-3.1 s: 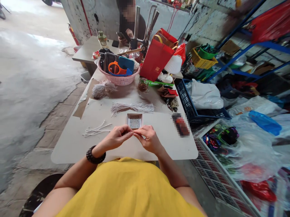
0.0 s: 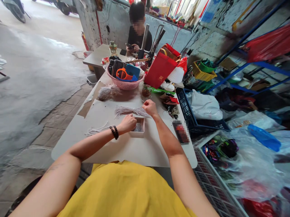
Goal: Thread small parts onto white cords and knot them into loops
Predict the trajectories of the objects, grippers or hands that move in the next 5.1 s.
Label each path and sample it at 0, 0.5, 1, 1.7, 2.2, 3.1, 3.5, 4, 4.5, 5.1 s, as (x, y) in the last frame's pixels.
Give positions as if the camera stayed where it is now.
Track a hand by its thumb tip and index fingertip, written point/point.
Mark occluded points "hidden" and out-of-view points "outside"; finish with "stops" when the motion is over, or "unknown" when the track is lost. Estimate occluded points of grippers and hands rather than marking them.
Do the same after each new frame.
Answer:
white cord: (139, 109) (147, 111) (154, 130) (145, 131) (141, 127) (137, 122) (137, 122) (138, 124) (149, 130) (141, 128)
left hand: (134, 124)/(134, 127) (134, 123)/(134, 125) (133, 121)/(135, 119) (136, 122)/(134, 119) (135, 121)/(132, 117) (135, 119)/(135, 120) (137, 120)/(137, 122) (137, 120)/(135, 121) (129, 113)/(127, 115) (141, 124)/(140, 124)
right hand: (143, 105)/(142, 107) (154, 112)/(155, 113) (156, 127)/(156, 128) (147, 127)/(148, 128) (141, 127)/(141, 127) (139, 123)/(137, 123) (138, 124)/(137, 124) (138, 125)/(136, 126) (167, 134)/(165, 137) (142, 126)/(144, 122)

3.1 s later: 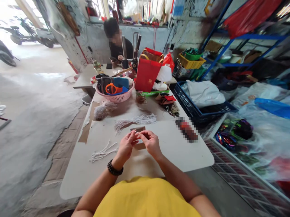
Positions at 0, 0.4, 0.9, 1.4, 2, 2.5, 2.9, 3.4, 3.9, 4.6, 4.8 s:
white cord: (138, 133) (138, 134) (139, 135) (152, 139) (142, 140) (140, 141) (141, 139) (140, 143) (142, 140) (141, 143) (140, 141)
left hand: (135, 131)/(136, 131) (137, 132)/(137, 133) (136, 131)/(136, 133) (126, 127)/(125, 129) (140, 137)/(140, 135) (139, 137)/(140, 136) (140, 137)/(140, 137) (141, 141)/(139, 144) (142, 139)/(140, 142) (142, 143)/(139, 146) (143, 144)/(141, 146)
right hand: (140, 134)/(139, 134) (139, 135)/(138, 136) (139, 137)/(138, 137) (171, 137)/(171, 141) (142, 138)/(143, 132) (141, 139)/(143, 133) (141, 139)/(138, 134) (141, 142)/(137, 140) (144, 139)/(141, 138) (141, 142)/(140, 144) (141, 144)/(137, 142)

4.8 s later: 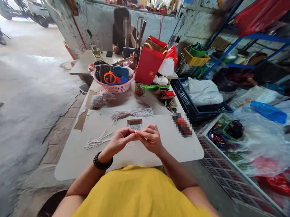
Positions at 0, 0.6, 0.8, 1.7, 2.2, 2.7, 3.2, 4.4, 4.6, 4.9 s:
left hand: (138, 134)/(137, 137) (138, 132)/(137, 138) (138, 132)/(138, 137) (138, 128)/(138, 130) (138, 131)/(139, 132) (142, 133)/(139, 136) (139, 132)/(140, 133) (140, 133)/(139, 136) (140, 132)/(139, 134) (138, 132)/(137, 134)
right hand: (137, 135)/(133, 133) (141, 137)/(133, 136) (140, 136)/(132, 135) (140, 130)/(140, 131) (140, 129)/(138, 130) (141, 131)/(139, 131) (140, 132)/(139, 132) (141, 133)/(139, 132) (144, 131)/(140, 131) (141, 136)/(139, 128)

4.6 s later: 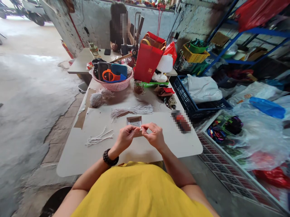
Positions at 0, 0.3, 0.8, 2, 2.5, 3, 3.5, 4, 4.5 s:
white cord: (140, 128) (139, 129) (136, 144) (106, 135) hidden hidden hidden hidden hidden
white cord: hidden hidden hidden hidden hidden hidden hidden (136, 108) (152, 124)
left hand: (139, 129)/(139, 131) (137, 129)/(137, 131) (135, 142)/(134, 148) (137, 142)/(145, 138) (121, 171)/(143, 147) (122, 182)/(147, 152) (132, 146)/(137, 135) (134, 124)/(133, 126) (132, 124)/(133, 125)
right hand: (143, 128)/(140, 128) (141, 132)/(139, 125) (139, 143)/(141, 147) (130, 111)/(124, 115) (133, 150)/(127, 137) (130, 153)/(125, 142) (130, 123)/(131, 124) (142, 107)/(141, 108) (159, 124)/(159, 125)

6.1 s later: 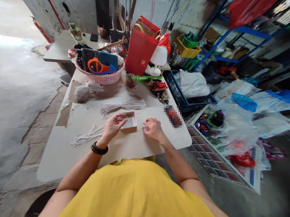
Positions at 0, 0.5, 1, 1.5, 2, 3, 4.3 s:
white cord: (141, 128) (135, 124) (133, 121) (129, 120) (129, 120) (130, 118) (128, 120)
right hand: (145, 128)/(144, 125) (137, 125)/(138, 126) (132, 120)/(136, 119) (129, 118)/(130, 119) (128, 120)/(128, 119) (131, 120)/(131, 114) (129, 120)/(127, 121)

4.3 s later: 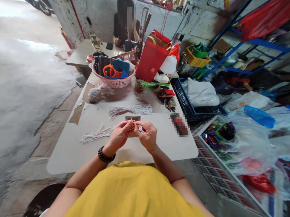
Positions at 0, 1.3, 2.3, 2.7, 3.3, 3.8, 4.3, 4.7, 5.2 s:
white cord: (135, 124) (135, 123) (137, 129) (139, 128) (138, 130) (139, 129) (138, 126) (139, 126) (139, 129)
left hand: (132, 121)/(134, 122) (136, 125)/(135, 125) (139, 130)/(137, 134) (140, 127)/(140, 131) (139, 128)/(138, 133) (138, 128)/(139, 130) (137, 124)/(136, 128) (138, 127)/(138, 128) (140, 131)/(138, 133)
right hand: (136, 124)/(134, 124) (137, 124)/(132, 120) (141, 129)/(137, 131) (140, 129)/(137, 128) (142, 133)/(137, 132) (142, 130)/(134, 128) (140, 127)/(138, 127) (140, 126)/(139, 127) (137, 128)/(136, 128)

